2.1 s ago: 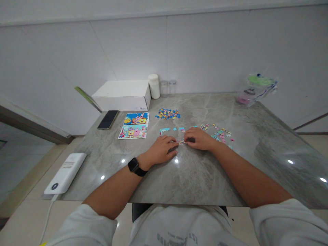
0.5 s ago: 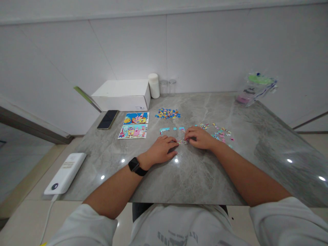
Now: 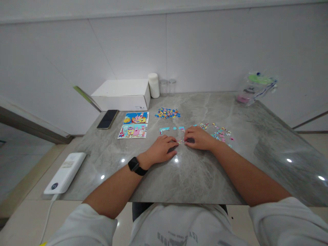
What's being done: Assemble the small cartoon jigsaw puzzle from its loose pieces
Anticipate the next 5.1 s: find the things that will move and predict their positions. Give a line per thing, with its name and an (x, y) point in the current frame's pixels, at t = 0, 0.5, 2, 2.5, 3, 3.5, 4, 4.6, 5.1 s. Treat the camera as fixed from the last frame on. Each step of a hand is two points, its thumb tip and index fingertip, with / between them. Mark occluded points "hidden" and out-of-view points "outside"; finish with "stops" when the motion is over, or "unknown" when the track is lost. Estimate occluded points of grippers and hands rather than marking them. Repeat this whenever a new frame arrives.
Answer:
right hand: (185, 143)/(185, 142) (184, 143)/(183, 143) (190, 143)/(185, 144) (190, 143)/(185, 144) (190, 143)/(186, 144) (230, 118)/(227, 115) (228, 132)/(228, 132) (227, 135)/(225, 134) (226, 134)/(223, 133)

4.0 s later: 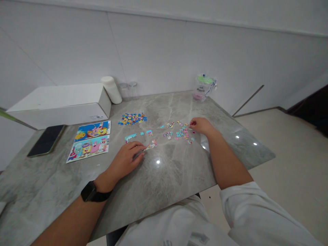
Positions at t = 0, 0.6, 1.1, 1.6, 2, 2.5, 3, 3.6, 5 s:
light blue puzzle piece: hidden (188, 127) (186, 127) (187, 126) (186, 126) (157, 116) (131, 116) (131, 124) (135, 133)
left hand: (144, 153)/(147, 149) (144, 154)/(147, 150) (144, 154)/(148, 150) (144, 154)/(147, 150) (144, 154)/(147, 150) (144, 154)/(147, 150) (124, 122)/(125, 123) (131, 127)/(131, 130) (133, 136)/(134, 136)
right hand: (190, 127)/(190, 127) (190, 130)/(189, 129) (190, 129)/(187, 128) (189, 129)/(187, 128) (187, 127)/(187, 127) (158, 117)/(159, 116) (132, 117)/(133, 118) (134, 125)/(134, 126) (139, 132)/(137, 133)

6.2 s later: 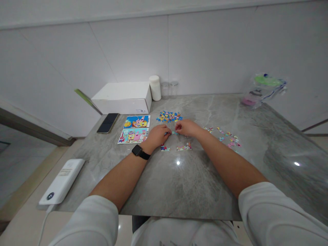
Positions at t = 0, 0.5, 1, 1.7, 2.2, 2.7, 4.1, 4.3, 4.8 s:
turquoise puzzle piece: hidden hidden hidden hidden hidden (220, 139) (217, 136) (207, 129) (175, 124)
left hand: (169, 134)/(172, 134) (169, 134)/(172, 134) (169, 133)/(171, 134) (168, 127)/(171, 126) (169, 128)/(171, 127) (169, 128)/(171, 128) (169, 129)/(171, 128) (170, 128)/(173, 128) (172, 127)/(172, 131)
right hand: (178, 131)/(176, 130) (179, 133)/(176, 132) (180, 126)/(177, 126) (207, 119)/(206, 120) (221, 132)/(217, 131) (226, 139)/(217, 140) (218, 137)/(217, 137) (207, 130)/(206, 129) (177, 126)/(176, 123)

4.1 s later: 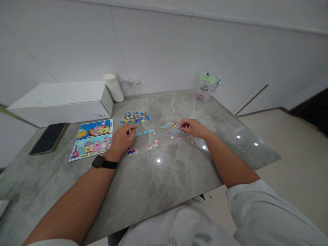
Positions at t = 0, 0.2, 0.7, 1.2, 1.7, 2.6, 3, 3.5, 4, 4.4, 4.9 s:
turquoise puzzle piece: (180, 128) (169, 124) (138, 124) (137, 127) (137, 127) (140, 130) (140, 133) (141, 133) stops
left hand: (134, 130)/(138, 129) (135, 130)/(138, 128) (136, 128)/(137, 132) (135, 127)/(135, 131) (135, 126)/(136, 131) (137, 132)/(139, 131) (139, 135)/(141, 134) (139, 134)/(140, 134) (139, 134)/(141, 134) (140, 135)/(142, 134) (141, 136)/(144, 136)
right hand: (181, 129)/(180, 130) (170, 124)/(169, 125) (141, 126)/(139, 123) (139, 125)/(138, 122) (139, 128)/(138, 124) (144, 129)/(142, 130) (144, 131)/(142, 132) (144, 130)/(143, 131) (145, 134)/(143, 133) (145, 133)/(143, 133) (147, 132)/(145, 130)

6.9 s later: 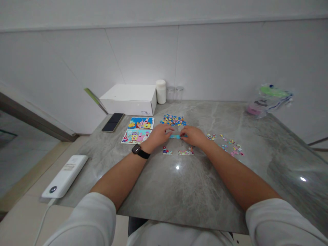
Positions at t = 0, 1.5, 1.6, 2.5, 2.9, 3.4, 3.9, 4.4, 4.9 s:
right hand: (182, 138)/(180, 137) (191, 124)/(189, 122) (189, 133)/(187, 131) (190, 130)/(189, 129) (217, 114)/(215, 113) (238, 136)/(235, 134) (234, 143)/(222, 140) (224, 142)/(213, 138) (224, 142)/(216, 140)

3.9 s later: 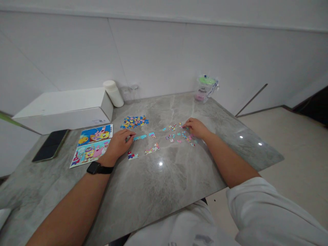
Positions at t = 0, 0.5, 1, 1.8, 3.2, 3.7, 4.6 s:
small blue patterned puzzle piece: hidden hidden (180, 128) (180, 127) (147, 123) (148, 124) (147, 134)
left hand: (134, 136)/(136, 136) (134, 136)/(136, 136) (134, 137)/(136, 136) (134, 137)/(136, 136) (138, 139)/(141, 138) (141, 141)/(144, 139) (143, 144)/(146, 138)
right hand: (191, 128)/(182, 127) (183, 129)/(175, 128) (184, 129)/(177, 129) (182, 127)/(179, 126) (149, 123)/(148, 125) (149, 125)/(147, 125) (149, 133)/(146, 134)

